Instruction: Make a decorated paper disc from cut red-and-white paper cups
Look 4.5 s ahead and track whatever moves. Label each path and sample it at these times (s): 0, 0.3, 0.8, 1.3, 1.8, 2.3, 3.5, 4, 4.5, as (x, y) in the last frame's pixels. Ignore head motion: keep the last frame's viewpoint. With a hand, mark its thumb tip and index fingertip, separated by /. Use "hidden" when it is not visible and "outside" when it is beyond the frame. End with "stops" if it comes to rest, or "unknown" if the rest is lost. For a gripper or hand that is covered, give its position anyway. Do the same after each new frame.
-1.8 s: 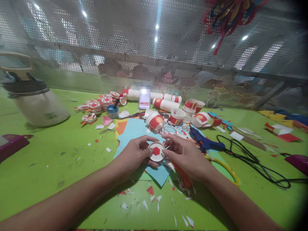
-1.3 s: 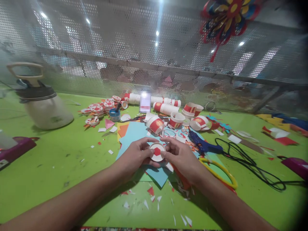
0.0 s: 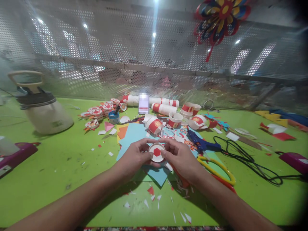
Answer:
left hand: (160, 155)/(160, 144) (161, 156)/(159, 144) (156, 156)/(158, 143) (158, 158)/(157, 144) (157, 159)/(157, 145) (156, 153)/(159, 143) (152, 147)/(160, 141) stops
right hand: (161, 151)/(156, 142) (161, 151)/(157, 138) (162, 154)/(152, 150) (160, 155)/(152, 153) (160, 156)/(151, 153) (161, 153)/(160, 147) (161, 149)/(160, 138) stops

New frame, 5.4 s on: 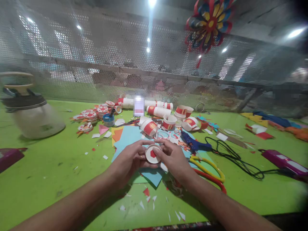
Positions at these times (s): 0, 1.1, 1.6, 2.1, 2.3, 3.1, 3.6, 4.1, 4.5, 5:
white paper disc with red hexagon: (154, 154) (154, 154) (161, 171) (167, 168) (162, 161) (158, 179) (152, 148) (148, 147) (149, 148) (156, 155)
left hand: (149, 147)/(157, 144) (149, 147)/(158, 144) (154, 155)/(159, 148) (175, 177)/(177, 146) (169, 170)/(168, 149) (168, 199)/(165, 165) (162, 162)/(162, 143) (153, 156)/(152, 137) (153, 159)/(152, 142) (162, 169)/(161, 147)
right hand: (154, 149)/(153, 142) (151, 150)/(151, 145) (157, 142)/(157, 152) (163, 139)/(162, 147) (171, 139)/(158, 153) (170, 167)/(174, 179) outside (203, 147)/(201, 144) (202, 148)/(194, 141) (202, 149)/(194, 141)

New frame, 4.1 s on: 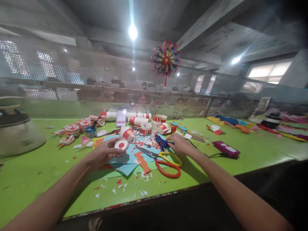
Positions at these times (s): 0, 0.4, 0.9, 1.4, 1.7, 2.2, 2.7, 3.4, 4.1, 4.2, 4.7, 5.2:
white paper disc with red hexagon: (121, 146) (124, 148) (128, 151) (128, 151) (126, 149) (127, 148) (125, 148) (121, 148) (125, 146) (125, 147) (123, 147) (101, 131)
left hand: (124, 151)/(126, 139) (126, 155)/(127, 144) (132, 160)/(134, 146) (133, 161)/(132, 146) (133, 158)/(132, 144) (133, 157)/(133, 141) (127, 143)/(127, 142) (127, 144)/(126, 141) (125, 150)/(130, 140) (125, 150)/(131, 139) (126, 146)/(129, 139) (104, 130)/(104, 124)

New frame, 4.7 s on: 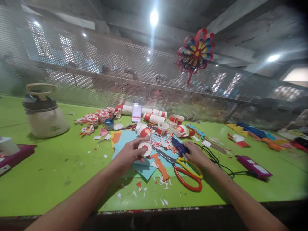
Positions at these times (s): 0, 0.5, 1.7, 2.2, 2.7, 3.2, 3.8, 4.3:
white paper disc with red hexagon: (145, 149) (125, 129) (124, 133) (139, 145) (138, 152) (137, 153) (91, 143) (100, 139)
translucent glue stick: hidden hidden hidden (165, 133) (177, 141) (201, 152) (94, 166) (98, 173)
left hand: (149, 149)/(150, 141) (128, 129)/(127, 122) (131, 135)/(128, 127) (147, 151)/(144, 139) (142, 158)/(142, 146) (140, 157)/(139, 149) (96, 144)/(97, 136) (107, 142)/(108, 133)
right hand: (187, 153)/(181, 145) (189, 146)/(185, 145) (159, 130)/(160, 130) (167, 137)/(170, 137) (178, 145)/(179, 149) (197, 154)/(200, 156) (106, 171)/(105, 169) (177, 148)/(178, 145)

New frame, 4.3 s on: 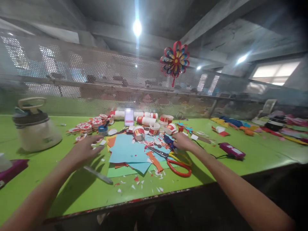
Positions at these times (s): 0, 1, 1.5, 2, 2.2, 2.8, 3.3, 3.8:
white paper disc with red hexagon: (96, 144) (90, 153) stops
blue hot glue gun: (169, 142) (174, 137) (176, 134) (175, 135) (175, 136) (174, 135) (178, 137) (189, 142)
left hand: (103, 146)/(103, 139) (164, 130)/(162, 129) (172, 130)/(171, 131) unknown
right hand: (168, 144)/(168, 141) (180, 145)/(177, 143) (179, 144)/(175, 142) (178, 146)/(174, 144) (178, 146)/(174, 145) (175, 146)/(173, 145) (182, 145)/(179, 143) (194, 148)/(192, 145)

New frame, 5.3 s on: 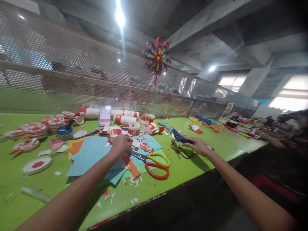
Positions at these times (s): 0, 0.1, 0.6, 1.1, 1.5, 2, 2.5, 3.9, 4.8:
blue hot glue gun: (181, 139) (179, 140) (169, 142) stops
cut red-and-white paper cup: (115, 133) (115, 133) (115, 133) (115, 133) (115, 133) (115, 133) (115, 133) (133, 126) (151, 126)
cut red-and-white paper cup: (134, 128) (134, 128) (134, 128) (134, 128) (134, 128) (134, 128) (134, 128) (133, 130) (148, 129)
left hand: (134, 140)/(133, 138) (135, 140)/(134, 137) (139, 139)/(136, 135) (137, 141)/(135, 138) (137, 141)/(135, 138) (139, 135)/(138, 136) (108, 129)/(107, 128) unknown
right hand: (184, 142)/(183, 139) (183, 144)/(182, 141) (174, 145)/(173, 142) (173, 144)/(172, 140) (150, 142)/(146, 140) (135, 137)/(135, 137) (134, 137)/(134, 133) (132, 129)/(133, 127) (155, 122)/(156, 120)

